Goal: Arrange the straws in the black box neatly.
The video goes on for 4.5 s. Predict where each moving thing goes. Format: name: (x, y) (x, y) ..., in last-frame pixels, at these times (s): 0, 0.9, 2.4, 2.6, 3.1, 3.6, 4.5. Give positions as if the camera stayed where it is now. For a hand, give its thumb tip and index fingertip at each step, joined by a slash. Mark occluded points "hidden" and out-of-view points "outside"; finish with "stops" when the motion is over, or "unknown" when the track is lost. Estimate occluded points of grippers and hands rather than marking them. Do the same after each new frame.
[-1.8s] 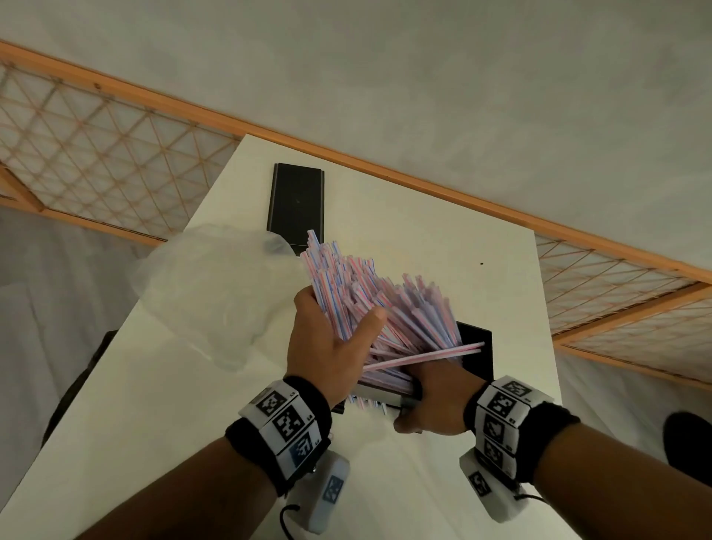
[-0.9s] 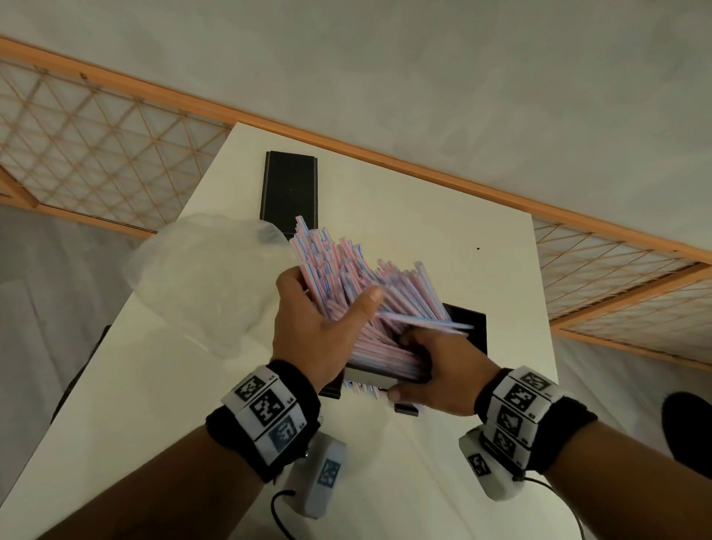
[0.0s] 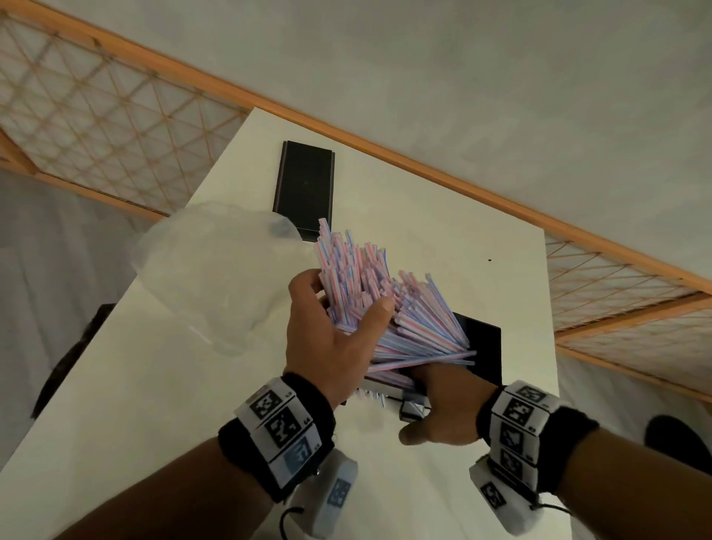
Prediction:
left hand: (384, 301)/(337, 278) (398, 307)/(352, 274) (398, 326)/(352, 284) (397, 325)/(353, 283) (406, 322)/(358, 282) (407, 306)/(348, 269) (387, 292)/(339, 260)
right hand: (395, 436)/(390, 383) (400, 422)/(399, 392) (392, 432)/(382, 379) (391, 432)/(374, 366) (382, 430)/(375, 370) (378, 410)/(390, 380) (389, 405)/(393, 377)

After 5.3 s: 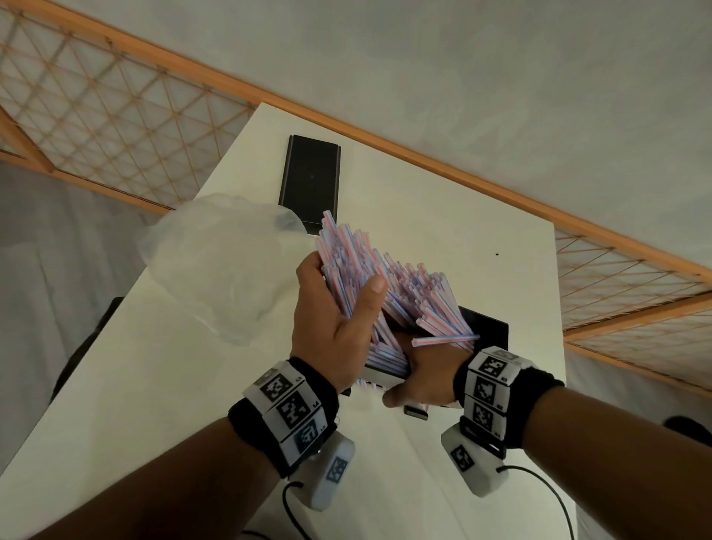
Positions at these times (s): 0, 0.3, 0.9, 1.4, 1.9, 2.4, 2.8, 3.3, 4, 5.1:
left hand: (376, 276)/(341, 252) (390, 278)/(337, 250) (383, 280)/(338, 251) (389, 278)/(334, 252) (394, 285)/(335, 250) (378, 279)/(340, 257) (390, 281)/(340, 254) (393, 301)/(339, 261) (371, 271)/(338, 271) (385, 298)/(341, 270)
right hand: (377, 400)/(379, 353) (363, 391)/(380, 356) (383, 394)/(401, 373) (348, 387)/(366, 356) (382, 392)/(411, 357) (366, 392)/(383, 367) (356, 393)/(371, 353) (346, 385)/(370, 328) (371, 404)/(375, 367) (351, 383)/(361, 337)

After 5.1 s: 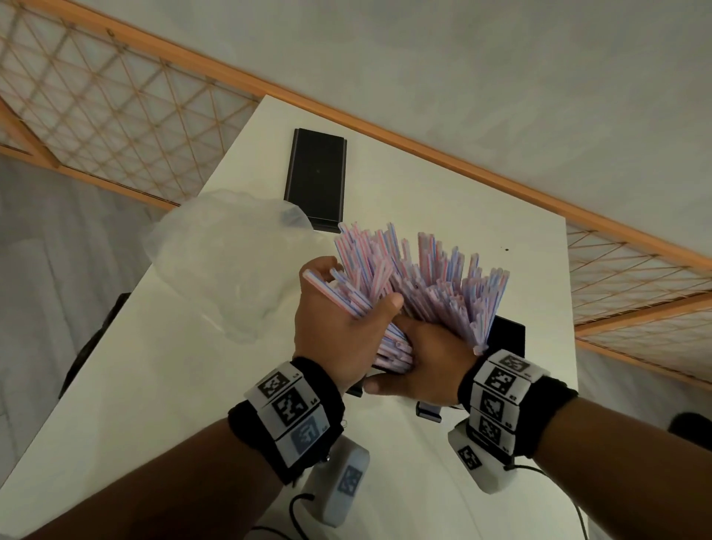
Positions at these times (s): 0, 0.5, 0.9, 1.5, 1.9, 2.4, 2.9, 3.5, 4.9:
bundle of pink and blue striped straws: (409, 289) (411, 305) (410, 305) (396, 304) (416, 295) (406, 317) (410, 318) (445, 383) (445, 383)
few pink and blue striped straws: hidden hidden hidden hidden hidden hidden hidden (576, 256) (440, 288)
left hand: (395, 296)/(349, 268) (392, 281)/(374, 289) (397, 272)/(372, 281) (385, 247)/(373, 245) (406, 269)/(414, 264) (374, 249)/(327, 251) (375, 257)/(358, 268) outside/(663, 161) (457, 265)/(446, 267)
right hand: (360, 383)/(369, 335) (421, 424)/(417, 355) (448, 376)/(456, 339) (403, 362)/(435, 289) (418, 329)/(451, 293) (411, 372)/(478, 305) (393, 372)/(465, 288) (510, 255)/(497, 236) (401, 306)/(408, 293)

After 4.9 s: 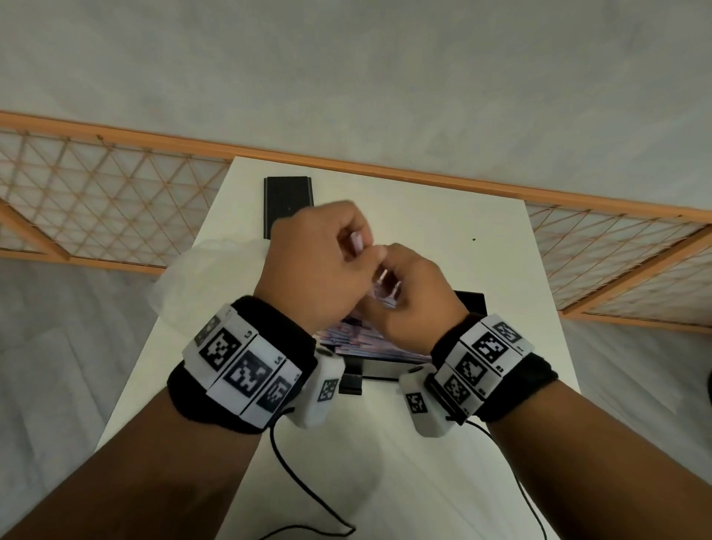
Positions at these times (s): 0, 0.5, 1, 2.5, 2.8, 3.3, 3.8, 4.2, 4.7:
bundle of pink and blue striped straws: (362, 336) (362, 336) (366, 300) (365, 293) (372, 294) stops
few pink and blue striped straws: (376, 271) (431, 254) hidden hidden hidden hidden hidden hidden hidden
left hand: (380, 248)/(368, 250) (295, 251)/(266, 258) (331, 250)/(336, 261) (316, 251)/(322, 266) (327, 256)/(325, 262) (325, 262)/(327, 273) (360, 294)/(329, 292) (334, 288)/(326, 310) (362, 292)/(349, 317)
right hand: (352, 293)/(359, 282) (401, 257)/(435, 286) (394, 367)/(408, 335) (386, 368)/(403, 337) (382, 386)/(378, 357) (375, 392)/(367, 344) (377, 390)/(394, 361) (375, 385)/(380, 351) (369, 367)/(383, 346)

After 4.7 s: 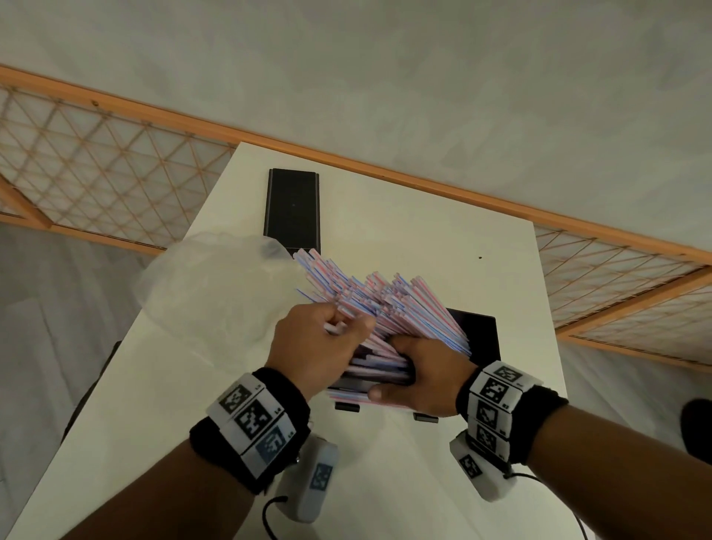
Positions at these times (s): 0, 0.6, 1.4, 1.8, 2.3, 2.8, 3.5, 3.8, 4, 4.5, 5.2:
bundle of pink and blue striped straws: (384, 314) (384, 311) (384, 310) (381, 310) (377, 315) (375, 328) (376, 328) (373, 332) stops
left hand: (370, 313)/(352, 338) (346, 291)/(317, 286) (368, 316)/(338, 306) (372, 321)/(360, 299) (357, 336)/(354, 317) (331, 355)/(335, 360) (328, 352)/(327, 357) (328, 351)/(335, 355) (330, 354)/(343, 355) (339, 346)/(349, 336) (346, 361)/(331, 362)
right hand: (368, 394)/(383, 369) (366, 404)/(376, 368) (364, 413)/(379, 363) (371, 424)/(372, 360) (375, 427)/(378, 385) (373, 434)/(382, 396) (382, 441)/(393, 408) (386, 447)/(396, 411) (382, 443)/(390, 402) (396, 450)/(384, 404) (377, 419)/(364, 380)

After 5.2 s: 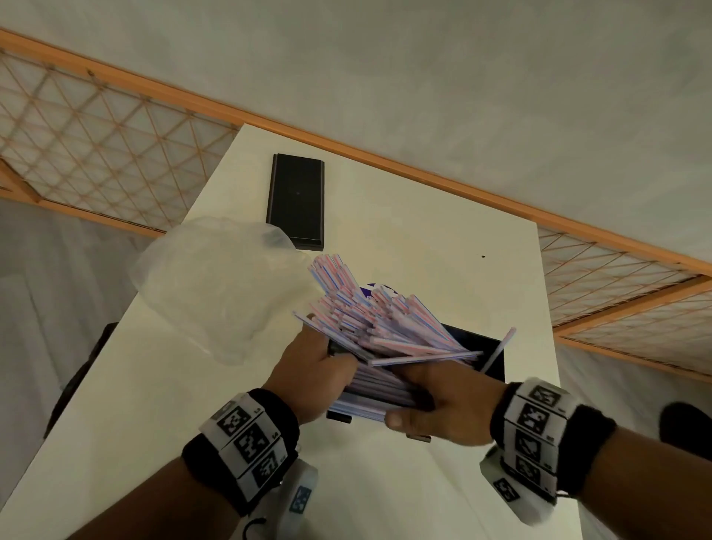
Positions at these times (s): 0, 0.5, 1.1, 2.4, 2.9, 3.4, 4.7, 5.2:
bundle of pink and blue striped straws: (378, 328) (392, 342) (404, 350) (394, 341) (380, 336) (381, 335) (421, 359) (385, 332)
few pink and blue striped straws: hidden hidden hidden hidden hidden hidden (531, 243) (410, 363)
left hand: (353, 359)/(337, 359) (353, 333)/(346, 343) (363, 300)/(330, 259) (331, 281)/(310, 281) (328, 280)/(319, 286) (352, 324)/(328, 328) (387, 173)/(420, 210) (332, 249)/(305, 237)
right hand: (383, 418)/(368, 377) (498, 349)/(498, 316) (452, 343)/(454, 341) (424, 358)/(438, 390) (396, 393)/(410, 371) (389, 386)/(399, 373) (482, 230)/(483, 300) (367, 378)/(394, 365)

